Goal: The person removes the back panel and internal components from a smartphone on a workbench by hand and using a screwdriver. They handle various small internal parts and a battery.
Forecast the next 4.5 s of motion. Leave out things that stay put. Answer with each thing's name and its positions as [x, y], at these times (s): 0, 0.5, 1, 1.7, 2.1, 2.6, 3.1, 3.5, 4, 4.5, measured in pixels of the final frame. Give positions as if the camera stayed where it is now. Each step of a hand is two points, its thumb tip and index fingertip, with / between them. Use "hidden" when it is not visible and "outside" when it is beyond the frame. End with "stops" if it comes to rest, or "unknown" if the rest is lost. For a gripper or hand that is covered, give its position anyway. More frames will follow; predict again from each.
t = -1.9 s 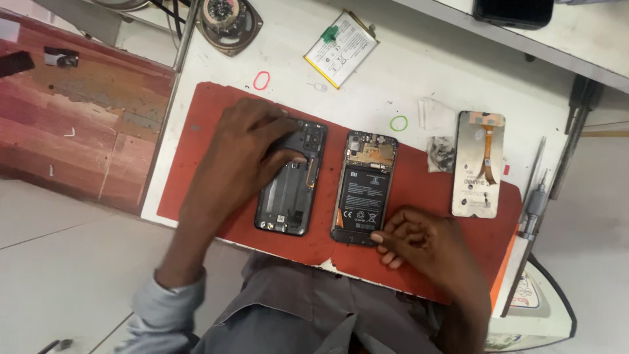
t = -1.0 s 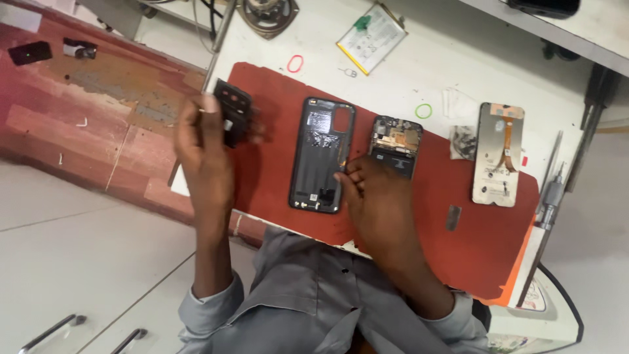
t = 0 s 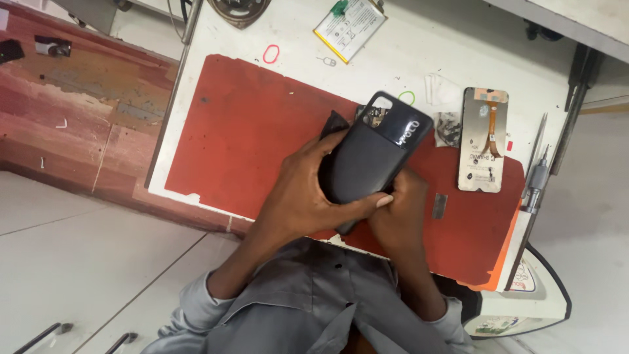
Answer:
black POCO phone back panel: [374, 157] [383, 160] [353, 153] stops
small black motherboard cover: [334, 128] [348, 133] [330, 143] [337, 157] [341, 162] [338, 157] [342, 155] [333, 150] stops
left hand: [383, 204]/[361, 135] [385, 232]/[371, 124] [339, 210]/[345, 132] [353, 199]/[355, 139] [354, 203]/[360, 139] [357, 203]/[354, 140] [365, 202]/[356, 139] [361, 200]/[346, 133] [365, 201]/[352, 135] [366, 201]/[352, 135]
right hand: [369, 182]/[365, 173] [383, 174]/[383, 160] [360, 168]/[363, 159] [366, 159]/[378, 149] [367, 158]/[376, 143] stops

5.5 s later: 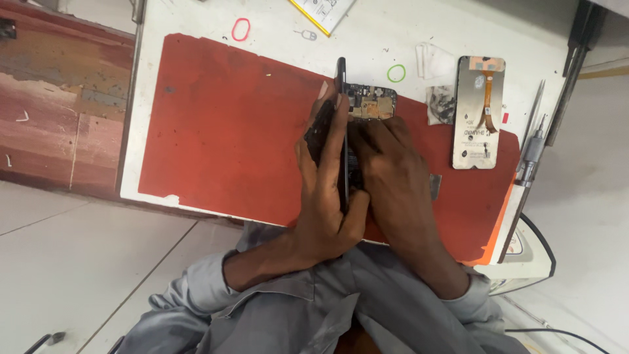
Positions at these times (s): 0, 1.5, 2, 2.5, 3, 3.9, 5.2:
black POCO phone back panel: [343, 134] [322, 124] [319, 128] [308, 111] [308, 111] [310, 129] [319, 125]
small black motherboard cover: [318, 132] [284, 121] [303, 108] [354, 118] [412, 134] [372, 107] [376, 108]
opened smartphone body with battery: [368, 133] [369, 147] [371, 148] [366, 149] [366, 149] [366, 149] [372, 150]
left hand: [354, 188]/[333, 115] [333, 160]/[297, 105] [311, 139]/[322, 95] [366, 134]/[359, 86] [377, 161]/[382, 147] [321, 123]/[319, 99] [363, 160]/[355, 111]
right hand: [362, 161]/[352, 131] [369, 112]/[376, 89] [389, 112]/[396, 82] [405, 103]/[401, 85] [426, 125]/[430, 95] [384, 100]/[352, 74] [396, 112]/[391, 87]

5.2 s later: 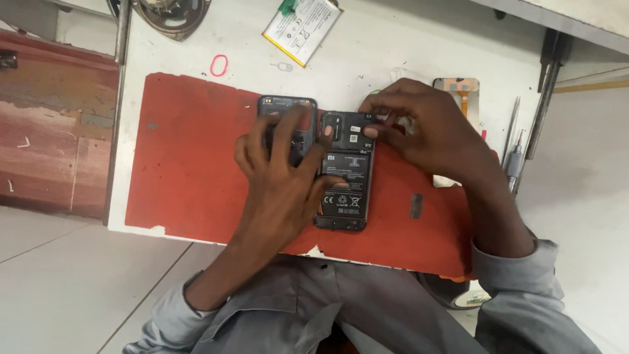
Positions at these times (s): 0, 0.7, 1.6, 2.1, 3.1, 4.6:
left hand: [342, 181]/[329, 136] [332, 143]/[330, 141] [334, 145]/[336, 127] [326, 138]/[335, 130] [321, 133]/[332, 123] [302, 176]/[272, 132]
right hand: [368, 133]/[362, 111] [377, 140]/[368, 119] [332, 131]/[336, 121] [340, 129]/[332, 116] [349, 133]/[339, 111] [366, 143]/[374, 112]

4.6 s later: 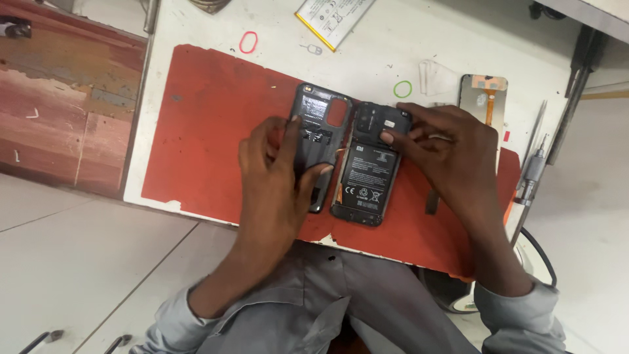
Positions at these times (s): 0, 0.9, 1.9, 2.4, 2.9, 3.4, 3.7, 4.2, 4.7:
small black motherboard cover: [381, 126] [379, 127] [374, 126] [379, 120] [382, 123] [380, 116] [374, 115] [363, 112] [360, 116]
left hand: [322, 168]/[295, 118] [362, 174]/[372, 136] [358, 175]/[388, 142] [385, 154]/[387, 107] [371, 138]/[394, 105] [384, 151]/[381, 115] [366, 124]/[381, 111] [339, 134]/[393, 94] [358, 138]/[391, 105]
right hand: [392, 140]/[404, 107] [396, 136]/[395, 101] [401, 133]/[400, 109] [413, 125]/[411, 106] [412, 138]/[411, 112] [403, 144]/[404, 113] [408, 143]/[405, 113] [403, 141]/[407, 114] [402, 142]/[407, 114]

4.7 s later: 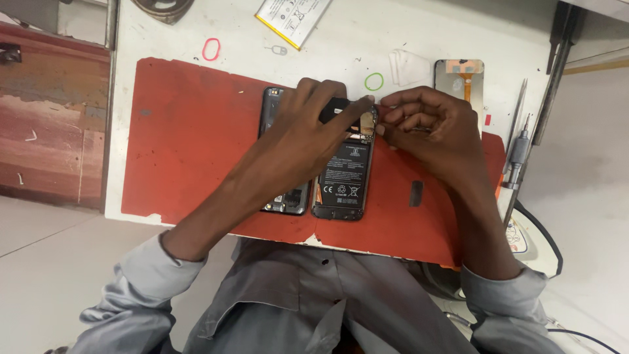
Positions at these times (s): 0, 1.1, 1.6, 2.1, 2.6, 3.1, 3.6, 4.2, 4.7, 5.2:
small black motherboard cover: [338, 113] [348, 131] [343, 112] [338, 77] [338, 83] stops
left hand: [339, 135]/[366, 99] [341, 148]/[371, 129] [358, 139]/[373, 105] [369, 134]/[379, 76] [374, 140]/[373, 71] [371, 134]/[372, 72] [373, 138]/[369, 68] [368, 145]/[374, 70] stops
right hand: [384, 134]/[385, 106] [381, 125]/[385, 108] [385, 123]/[384, 109] [392, 123]/[382, 107] [391, 122]/[381, 108] [390, 121]/[380, 107] [385, 124]/[379, 109] stops

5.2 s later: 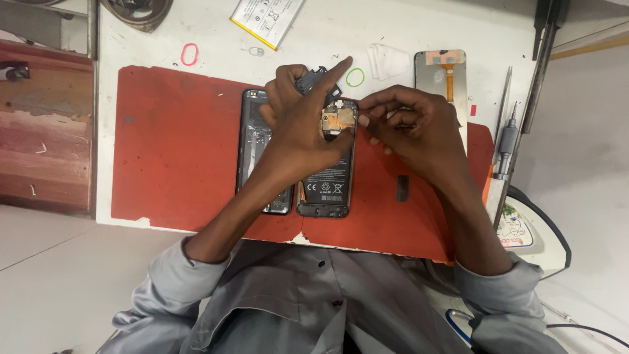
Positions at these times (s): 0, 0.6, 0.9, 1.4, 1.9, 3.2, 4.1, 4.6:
left hand: [349, 142]/[350, 66] [353, 144]/[349, 65] [366, 144]/[352, 58] [360, 148]/[352, 66] [351, 136]/[357, 69] [361, 139]/[361, 62] [343, 137]/[359, 62] [331, 128]/[358, 65]
right hand: [363, 121]/[362, 109] [362, 122]/[361, 110] [367, 120]/[366, 109] [366, 125]/[363, 107] [364, 137]/[366, 107] [363, 120]/[367, 106] [359, 133]/[368, 108] [367, 123]/[364, 107]

